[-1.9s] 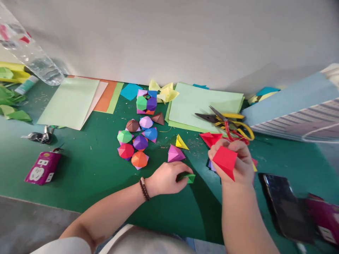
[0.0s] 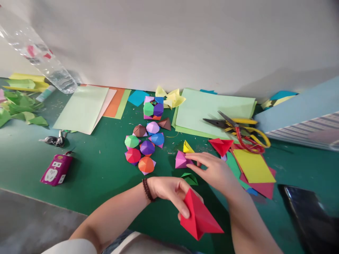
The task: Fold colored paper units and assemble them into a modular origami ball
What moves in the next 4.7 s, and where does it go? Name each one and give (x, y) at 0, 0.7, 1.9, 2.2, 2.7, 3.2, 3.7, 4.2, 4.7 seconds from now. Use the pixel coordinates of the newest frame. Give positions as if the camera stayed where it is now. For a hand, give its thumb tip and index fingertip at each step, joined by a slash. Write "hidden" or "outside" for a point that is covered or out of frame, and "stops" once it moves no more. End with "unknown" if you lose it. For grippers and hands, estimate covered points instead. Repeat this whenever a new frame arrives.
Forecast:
red folded paper unit: (199, 217) (194, 197) (183, 151) (183, 158) (179, 163) (182, 169) (179, 157) (175, 152) (188, 157)
magenta folded paper unit: (182, 160) (188, 158) (197, 154) (194, 155) (194, 162) (196, 176) (192, 165) (186, 156) (193, 165)
left hand: (187, 224)/(194, 215) (188, 199)/(196, 198) (185, 159)/(188, 158) (191, 166)/(191, 160) (192, 171)/(191, 167) (194, 178)/(189, 181) (185, 162)/(186, 161) (182, 155)/(184, 155) (191, 166)/(192, 157)
right hand: (189, 163)/(184, 158) (191, 162)/(187, 155) (191, 161)/(208, 161) (188, 162)/(204, 161) (189, 169)/(203, 164) (194, 186)/(196, 172) (191, 172)/(199, 166) (183, 163)/(191, 156) (194, 168)/(198, 166)

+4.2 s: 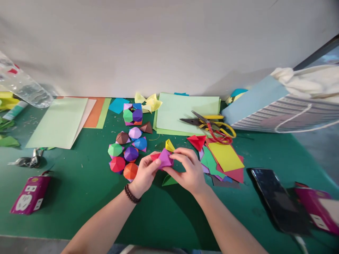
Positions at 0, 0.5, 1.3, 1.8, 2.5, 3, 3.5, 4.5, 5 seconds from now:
red folded paper unit: (155, 157) (167, 160) (161, 161) (167, 163) (184, 155) (193, 147) (184, 150) (181, 168) (181, 168)
magenta folded paper unit: (165, 159) (172, 167) (160, 152) (165, 155) (183, 163) (200, 154) (191, 164) (250, 195) (250, 195)
multicolored modular origami ball: (133, 114) (133, 114) (133, 114) (133, 114) (133, 114) (133, 114) (127, 104) (184, 134) (190, 140)
left hand: (161, 159)/(164, 158) (169, 169)/(169, 159) (159, 160)/(163, 154) (166, 163)/(167, 155) (170, 172)/(161, 145) (126, 122)/(119, 100) (121, 102)/(123, 105) (182, 130)/(170, 122) (185, 145)/(170, 120)
right hand: (164, 166)/(169, 158) (173, 170)/(177, 167) (170, 159)/(168, 154) (170, 157)/(171, 157) (180, 149)/(182, 144) (188, 142)/(186, 139) (181, 145)/(180, 140) (204, 139)/(200, 128) (203, 135)/(195, 127)

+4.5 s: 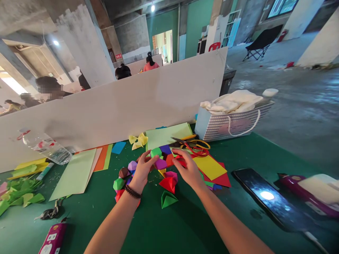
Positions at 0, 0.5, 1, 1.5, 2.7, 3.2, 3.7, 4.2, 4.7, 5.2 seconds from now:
multicolored modular origami ball: (162, 157) (167, 160) (166, 161) (165, 164) (161, 165) (163, 163) stops
left hand: (158, 154)/(153, 151) (160, 163)/(153, 150) (163, 164)/(157, 154) (157, 157)/(158, 157) (154, 154)/(160, 160) (159, 162)/(153, 150) (162, 163)/(158, 154) (164, 163)/(160, 155) stops
right hand: (175, 157)/(173, 151) (174, 155)/(173, 150) (173, 157)/(170, 151) (168, 166)/(169, 152) unknown

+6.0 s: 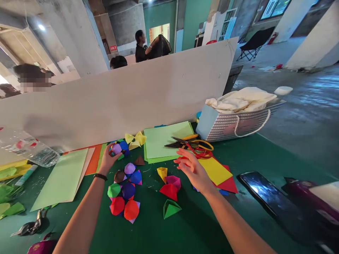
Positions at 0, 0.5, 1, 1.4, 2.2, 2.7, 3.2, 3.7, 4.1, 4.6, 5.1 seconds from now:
red folded paper unit: (169, 191) (169, 191) (169, 191) (169, 191) (168, 186) (166, 186) (166, 175) (156, 188) (163, 193) (155, 183) (157, 186)
green folded paper unit: (171, 209) (171, 209) (171, 209) (171, 209) (171, 209) (171, 209) (171, 209) (171, 209) (171, 209) (171, 209) (174, 194)
magenta folded paper unit: (174, 182) (174, 182) (174, 182) (174, 182) (177, 179) hidden hidden hidden (181, 201) stops
left hand: (123, 153)/(116, 144) (119, 150)/(109, 139) (155, 184)/(153, 176) (169, 194)/(165, 184) (173, 192)/(165, 189) (172, 192)/(169, 184) (160, 189)/(158, 177) (159, 189)/(157, 185) (162, 192)/(161, 190) (153, 184)/(153, 181) (157, 184)/(156, 183)
right hand: (180, 162)/(180, 151) (177, 162)/(176, 149) (180, 159)/(183, 173) (172, 177)/(175, 177) (176, 183)/(175, 178) (174, 186)/(175, 186) (171, 173)/(172, 173) (163, 185)/(161, 186) (170, 190)/(170, 192) (173, 186)/(171, 182) (174, 189)/(175, 187)

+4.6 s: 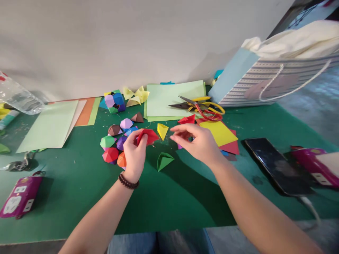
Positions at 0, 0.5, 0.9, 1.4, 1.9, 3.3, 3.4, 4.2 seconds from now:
red folded paper unit: (148, 137) (150, 140) (151, 140) (155, 144) (160, 144) (175, 128) (174, 129) (169, 142)
green folded paper unit: (165, 161) (169, 145) (171, 136) (173, 134) (160, 133) (164, 144) (164, 144) (158, 143)
left hand: (147, 135)/(147, 132) (151, 136)/(150, 136) (155, 137)/(156, 138) (156, 137)/(160, 139) (159, 140)/(163, 135) (158, 144)/(155, 133) (159, 144)/(157, 140) (153, 139)/(149, 140)
right hand: (170, 138)/(168, 135) (170, 141)/(171, 140) (172, 133)/(172, 132) (176, 131)/(174, 129) (170, 134)/(170, 131) (179, 135)/(188, 134) (178, 136)/(186, 135) (189, 135)/(185, 130)

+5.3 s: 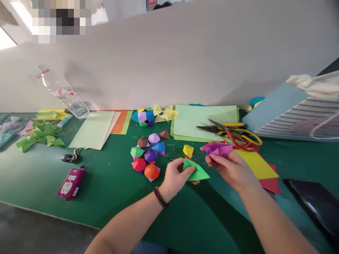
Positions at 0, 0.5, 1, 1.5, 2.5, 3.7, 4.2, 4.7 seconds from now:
green folded paper unit: (195, 171) (188, 163) (182, 158) (192, 168) (182, 157) (188, 159) stops
magenta folded paper unit: (218, 150) (202, 164) (191, 158) (191, 154) (189, 155) (196, 154) (196, 156) (197, 151)
left hand: (199, 166)/(193, 167) (187, 160)/(185, 161) (183, 160)/(184, 155) (194, 166)/(190, 165) (190, 159)/(183, 147) (186, 159)/(186, 152) (185, 159)/(181, 150) (186, 157)/(179, 151)
right hand: (208, 151)/(207, 144) (201, 161)/(197, 156) (189, 159)/(192, 152) (191, 157)/(194, 154) (196, 165)/(187, 154) (190, 162)/(189, 149) (193, 154)/(188, 154) (194, 157)/(190, 151)

